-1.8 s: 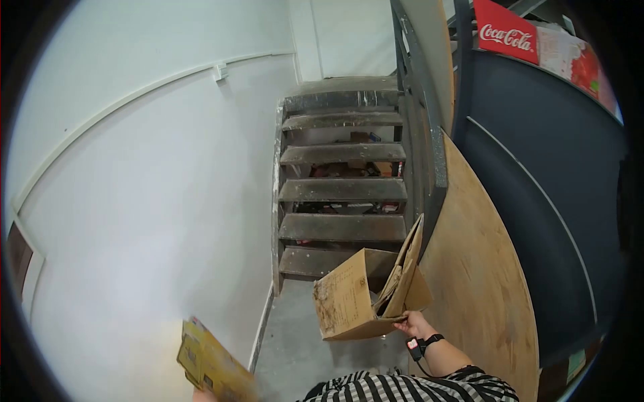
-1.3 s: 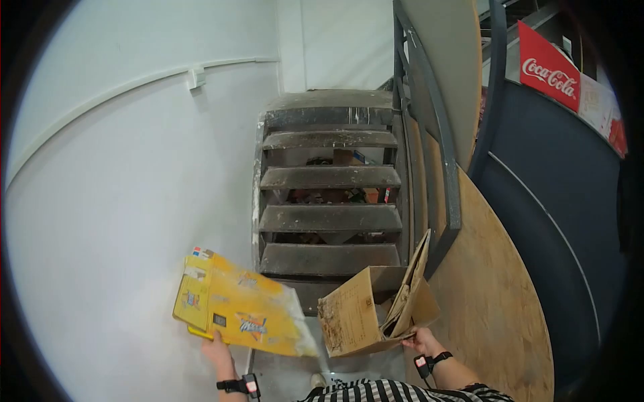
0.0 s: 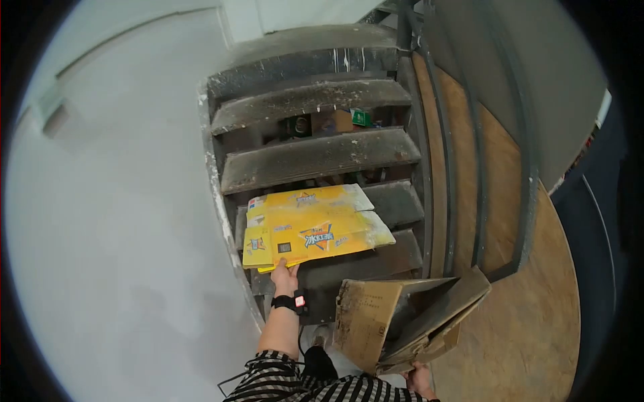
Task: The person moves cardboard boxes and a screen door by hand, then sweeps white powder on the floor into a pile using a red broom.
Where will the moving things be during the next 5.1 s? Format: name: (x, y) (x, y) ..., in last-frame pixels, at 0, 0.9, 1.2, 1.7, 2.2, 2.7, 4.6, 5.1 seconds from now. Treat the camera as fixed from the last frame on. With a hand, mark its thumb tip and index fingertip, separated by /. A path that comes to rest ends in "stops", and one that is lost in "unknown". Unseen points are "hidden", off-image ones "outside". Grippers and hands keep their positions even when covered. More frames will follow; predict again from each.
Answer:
open brown cardboard box: (387, 324) (373, 315) (382, 325) (411, 353) (406, 360) (405, 359) (415, 365) (409, 371)
flattened yellow carton: (310, 226) (310, 177) stops
flattened brown cardboard with blue tape: (443, 317) (421, 318) (419, 324) (434, 341) (451, 358) (443, 348) (458, 296) (369, 216)
left hand: (283, 257)/(280, 254) (267, 299)/(269, 304) (324, 299)/(324, 295) (421, 365)/(419, 345) (432, 368)/(424, 351) (427, 348)/(419, 333) (432, 303)/(443, 293) (364, 242)/(373, 231)
right hand: (414, 362)/(409, 360) (385, 364)/(383, 358) (391, 364)/(387, 360) (396, 373)/(392, 377) (395, 381)/(392, 379) (394, 377)/(390, 376) (388, 392)/(394, 394) (403, 398)/(400, 396)

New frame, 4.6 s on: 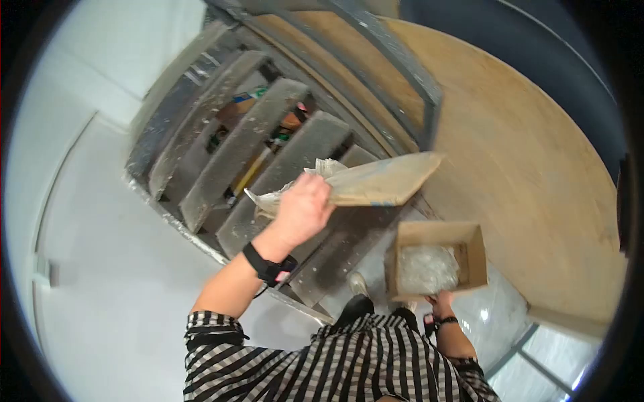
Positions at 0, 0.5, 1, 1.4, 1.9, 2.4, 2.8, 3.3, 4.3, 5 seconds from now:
open brown cardboard box: (438, 260) (440, 268) (411, 269) (403, 260) (392, 259) (386, 255) (391, 253) (385, 249) (427, 273) (410, 274)
flattened brown cardboard with blue tape: (352, 184) (261, 176) (252, 179) (278, 184) (282, 183) (270, 181) (254, 180) hidden hidden hidden
left hand: (331, 206)/(328, 192) (273, 195)/(270, 184) (263, 191)/(259, 179) (304, 195)/(302, 184) (315, 188)/(313, 177) (301, 190)/(299, 179) (263, 176)/(255, 169) (263, 258)/(262, 263) (329, 307)/(337, 305) (335, 318)/(339, 321)
right hand: (430, 299)/(437, 299) (451, 296)/(448, 296) (421, 305)/(425, 297) (411, 293)/(416, 290) (406, 281)/(405, 282) (402, 276)/(400, 277) (394, 284)/(399, 278) (397, 277)/(401, 271) (447, 298)/(446, 297) (428, 296)/(430, 294)

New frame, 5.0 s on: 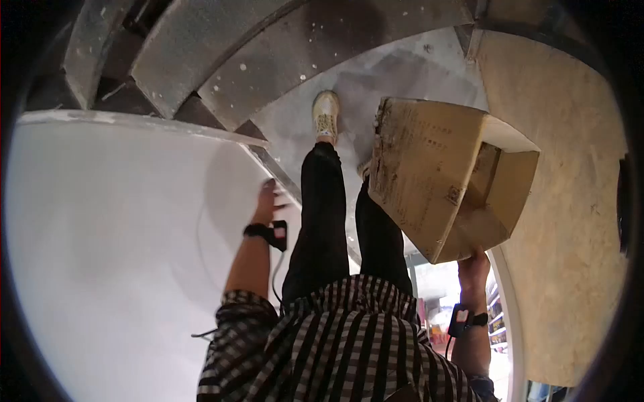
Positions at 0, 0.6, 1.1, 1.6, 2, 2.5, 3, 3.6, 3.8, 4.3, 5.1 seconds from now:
open brown cardboard box: (450, 176) (447, 172) (467, 170) (456, 157) (445, 143) (435, 124) (419, 14) hidden hidden hidden hidden
left hand: (285, 190)/(292, 193) (287, 164)/(291, 165) (344, 187)/(343, 182) (343, 202)/(343, 187) (315, 186)/(300, 155) (347, 253)/(356, 202) unknown
right hand: (465, 249)/(465, 241) (463, 231)/(461, 225) (469, 219)/(471, 215) (472, 211)/(467, 205) (457, 215)/(454, 205) (434, 276)/(440, 261) (480, 278)/(484, 258) (437, 293)/(454, 173) (83, 95)/(122, 31) (74, 86)/(82, 65) unknown

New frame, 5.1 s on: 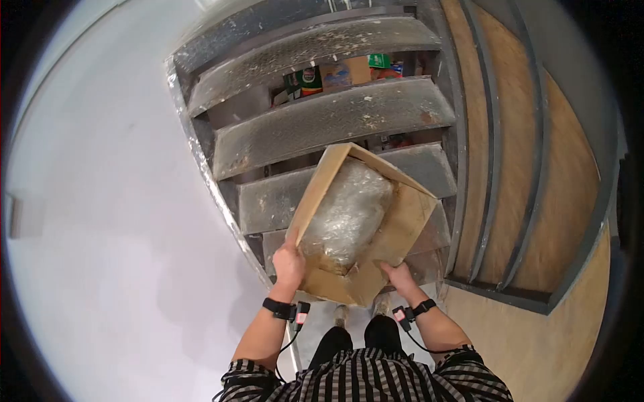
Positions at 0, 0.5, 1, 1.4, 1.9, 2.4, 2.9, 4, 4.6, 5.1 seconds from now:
open brown cardboard box: (360, 223) (386, 240) (401, 301) (415, 331) (422, 308) (422, 308) (422, 308) hidden hidden hidden
left hand: (298, 247)/(295, 230) (289, 259)/(282, 243) (302, 293)/(306, 285) (306, 326)/(309, 319) (318, 343)/(316, 338) (324, 327)/(318, 325) (371, 337)/(369, 333) unknown
right hand: (382, 264)/(381, 259) (402, 288)/(398, 287) (388, 337)/(385, 334) (401, 344)/(398, 341) (399, 328)/(392, 327) outside outside outside outside outside

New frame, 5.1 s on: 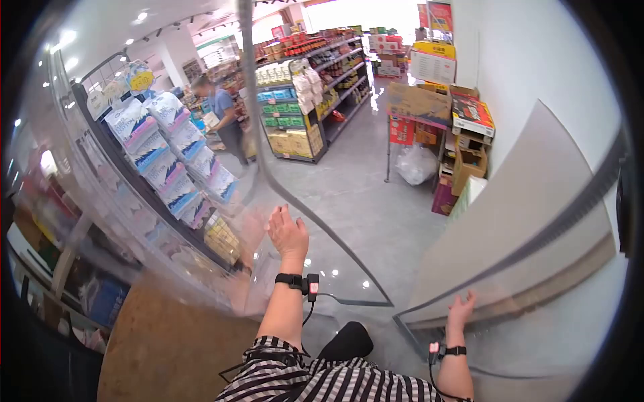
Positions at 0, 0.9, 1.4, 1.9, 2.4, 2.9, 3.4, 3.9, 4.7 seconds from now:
clear door curtain strip with grey edges: (196, 191) (246, 238) hidden hidden hidden hidden hidden hidden hidden
left hand: (299, 222)/(285, 206) (225, 164)/(216, 165) unknown
right hand: (458, 296)/(469, 291) (438, 227)/(435, 230) unknown

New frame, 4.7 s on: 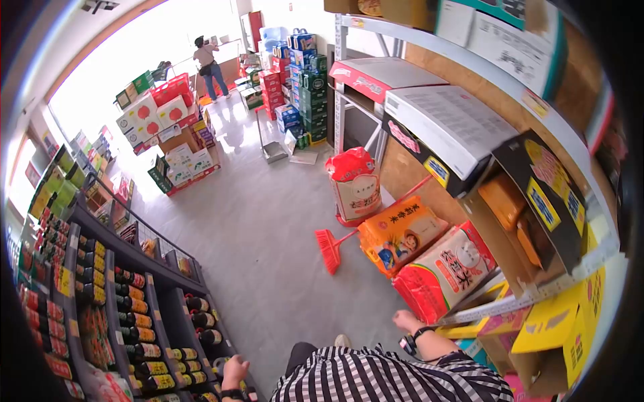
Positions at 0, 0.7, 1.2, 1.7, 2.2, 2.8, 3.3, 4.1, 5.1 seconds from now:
red broom: (360, 230) (360, 230) (372, 228) (373, 233) (350, 237) (270, 259) (281, 211) (287, 181) (281, 172)
left hand: (251, 365)/(243, 359) (241, 286)/(241, 286) (280, 340)/(280, 344) (278, 320)/(278, 325) (273, 328)/(275, 332) (237, 360)/(240, 362) (224, 341)/(228, 344) (180, 246)/(182, 250) (186, 147)/(185, 151)
right hand: (393, 319)/(395, 319) (386, 225)/(389, 226) (399, 192)/(399, 189) (400, 198)/(402, 198) (368, 212)/(370, 210) (285, 227)/(279, 224) (291, 178)/(288, 179) (286, 145)/(287, 147) (281, 142)/(282, 143)

